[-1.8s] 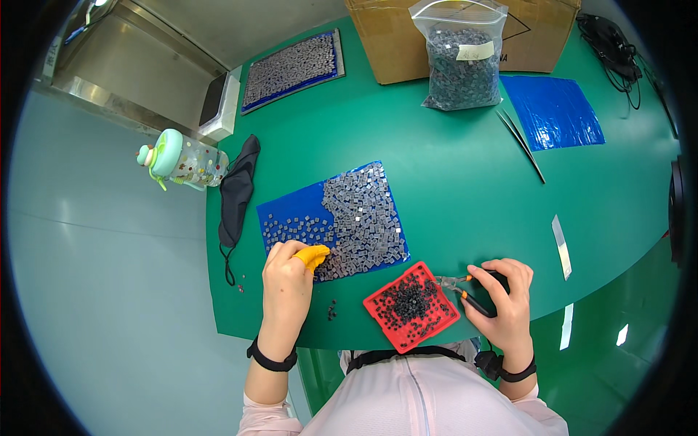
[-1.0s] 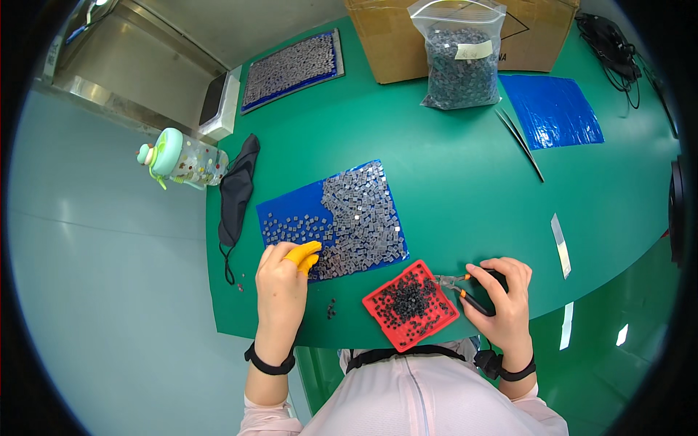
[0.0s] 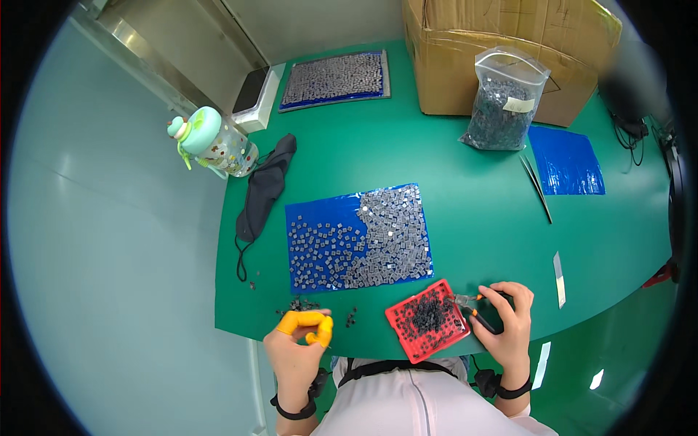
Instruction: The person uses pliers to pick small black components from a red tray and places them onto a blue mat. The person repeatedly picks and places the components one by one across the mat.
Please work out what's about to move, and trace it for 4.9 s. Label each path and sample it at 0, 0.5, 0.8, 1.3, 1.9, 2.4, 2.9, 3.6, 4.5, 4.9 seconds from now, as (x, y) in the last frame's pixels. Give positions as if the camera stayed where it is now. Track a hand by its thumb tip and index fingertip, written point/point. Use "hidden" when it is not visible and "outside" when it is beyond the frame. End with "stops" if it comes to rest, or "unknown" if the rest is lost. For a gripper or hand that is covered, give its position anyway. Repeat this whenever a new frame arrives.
pliers with black and orange handles: (473, 305) (431, 330) (433, 335) (441, 337) (441, 344) (448, 344) (449, 341) (458, 326) (456, 321) (455, 320)
small black component: hidden (395, 328) (399, 333) (405, 331) (408, 339) (415, 341) (418, 336) (382, 308) hidden hidden
left hand: (326, 323)/(320, 312) (384, 333)/(383, 317) (388, 334)/(382, 299) (396, 334)/(396, 307) (405, 341)/(409, 329) (407, 341)/(407, 322) (411, 340)/(406, 317) (377, 311)/(370, 299) (341, 262)/(347, 247) (335, 261)/(342, 247)
right hand: (476, 320)/(483, 292) (433, 343)/(439, 306) (433, 347)/(439, 310) (442, 347)/(450, 315) (441, 353)/(450, 323) (446, 352)/(456, 320) (447, 350)/(459, 318) (467, 339)/(471, 309) (466, 333)/(467, 304) (464, 332)/(467, 303)

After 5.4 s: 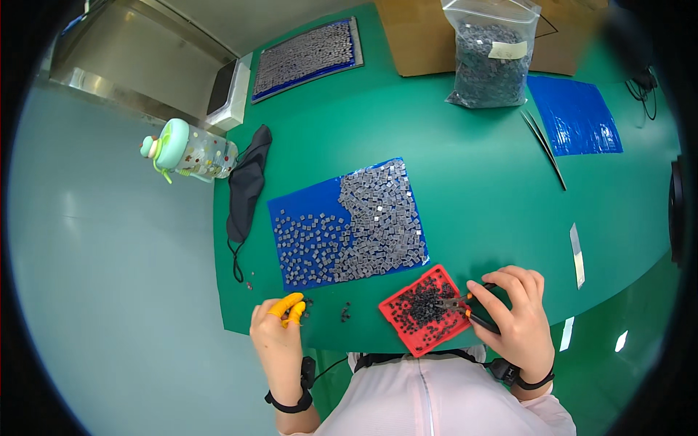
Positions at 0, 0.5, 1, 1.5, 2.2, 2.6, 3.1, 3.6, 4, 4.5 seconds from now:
pliers with black and orange handles: (462, 306) (461, 305) (439, 321) (441, 328) (463, 309) (441, 330) (445, 332) (448, 341) (444, 353) (447, 351)
small black component: hidden hidden (377, 321) (404, 328) (407, 314) (410, 325) (407, 329) (414, 339) (407, 352) (409, 351)
left hand: (296, 311)/(293, 298) (311, 316)/(306, 306) (376, 331)/(367, 303) (393, 335)/(386, 294) (392, 321)/(396, 288) (397, 328)/(393, 296) (398, 332)/(383, 301) (391, 335)/(402, 317) (407, 355)/(407, 341) (403, 354)/(400, 334)
right hand: (478, 322)/(475, 288) (478, 319)/(475, 286) (451, 334)/(449, 300) (449, 340)/(449, 305) (482, 327)/(473, 294) (454, 347)/(453, 309) (454, 348)/(455, 313) (450, 353)/(454, 322) (449, 360)/(450, 334) (449, 360)/(452, 332)

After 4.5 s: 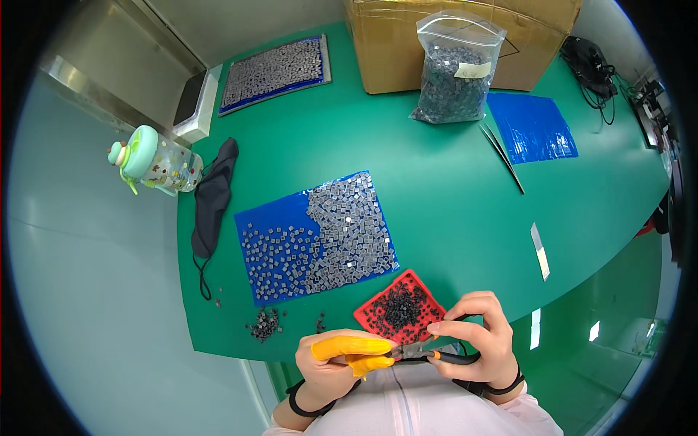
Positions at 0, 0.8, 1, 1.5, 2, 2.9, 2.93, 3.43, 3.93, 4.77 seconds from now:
pliers with black and orange handles: (429, 349) (429, 334) (422, 322) (421, 319) (424, 317) stops
left hand: (386, 357)/(381, 338) (314, 310)/(339, 279) (314, 310)/(327, 273) (279, 309)/(263, 274) (295, 301)/(294, 271) (272, 310)/(269, 276) (273, 310)/(270, 276) (277, 321)/(269, 296) (279, 316)/(275, 303) (282, 314)/(276, 300)
right hand: (431, 358)/(432, 330) (433, 346)/(435, 315) (436, 337)/(434, 307) (436, 333)/(432, 305) (437, 329)/(434, 302) (442, 327)/(436, 301) stops

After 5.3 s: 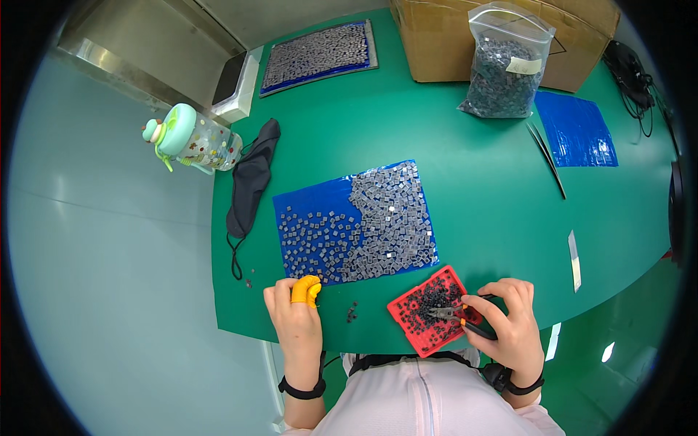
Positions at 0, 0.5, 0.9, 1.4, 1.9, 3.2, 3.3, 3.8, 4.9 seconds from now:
pliers with black and orange handles: (458, 315) (458, 314) (457, 314) (457, 314) (452, 321) (443, 325) (440, 325) (439, 328) (438, 333)
left hand: (307, 297)/(305, 283) (301, 299)/(300, 282) (310, 303)/(311, 284) (310, 316)/(304, 302) (353, 320)/(342, 307) (399, 319)/(397, 299) (398, 323)/(399, 307) (392, 320)/(394, 290) (402, 335)/(388, 317)
right hand: (471, 329)/(468, 301) (471, 329)/(468, 301) (470, 329)/(468, 302) (471, 328)/(468, 301) (464, 335)/(464, 306) (442, 338)/(453, 305) (443, 339)/(449, 308) (443, 341)/(448, 310) (439, 344)/(445, 311)

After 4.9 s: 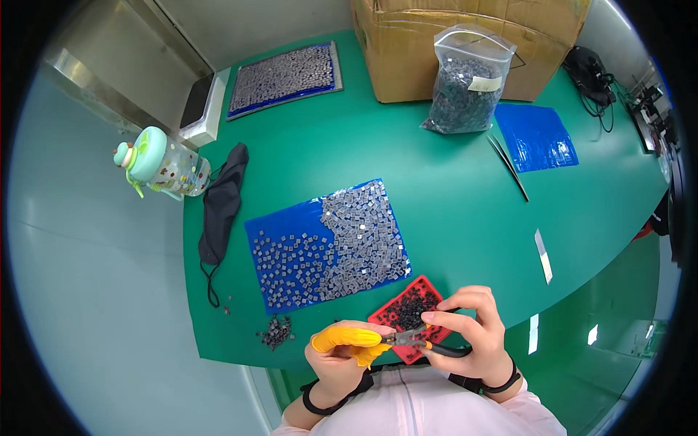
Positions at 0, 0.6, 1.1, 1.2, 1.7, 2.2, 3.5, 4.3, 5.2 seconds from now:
pliers with black and orange handles: (421, 338) (422, 341) (421, 338) (422, 339) (437, 316) (468, 292) (463, 294) (464, 291) (465, 284)
left hand: (386, 345)/(371, 329) (374, 344)/(377, 328) (381, 345)/(370, 333) (373, 339)/(364, 330) (321, 319)/(305, 299) (297, 308)/(290, 292) (297, 310)/(303, 288) (303, 309)/(305, 288) (284, 348)/(279, 333)
right hand: (423, 349)/(425, 317) (425, 352)/(427, 319) (425, 349)/(426, 317) (426, 350)/(428, 316) (451, 330)/(447, 300) (469, 307)/(474, 279) (468, 309)/(472, 278) (470, 305)/(473, 275) (471, 300)/(474, 271)

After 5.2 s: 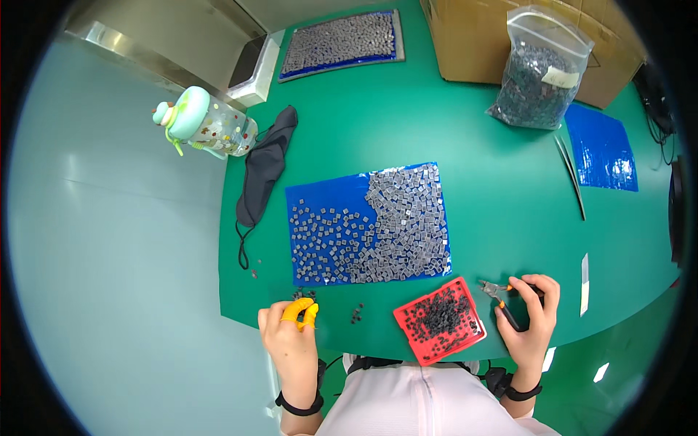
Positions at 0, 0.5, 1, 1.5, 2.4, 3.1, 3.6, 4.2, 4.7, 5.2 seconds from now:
pliers with black and orange handles: (502, 294) (506, 289) (441, 344) (444, 344) (444, 357) (449, 359) (466, 326) (488, 314) stops
small black component: hidden hidden (397, 338) (405, 340) (407, 352) (408, 355) (367, 327) hidden hidden hidden
left hand: (305, 321)/(303, 305) (312, 311)/(304, 304) (391, 341)/(375, 293) (397, 343)/(381, 299) (404, 348)/(413, 338) (405, 355)/(406, 336) (358, 323)/(355, 311) (326, 296)/(327, 280) (330, 294)/(330, 278) (333, 298)/(333, 282)
right hand: (503, 313)/(514, 284) (504, 308)/(517, 281) (444, 356)/(450, 325) (446, 355)/(453, 326) (446, 364)/(454, 339) (449, 364)/(459, 338) (476, 342)/(480, 313) (490, 327)/(500, 299) stops

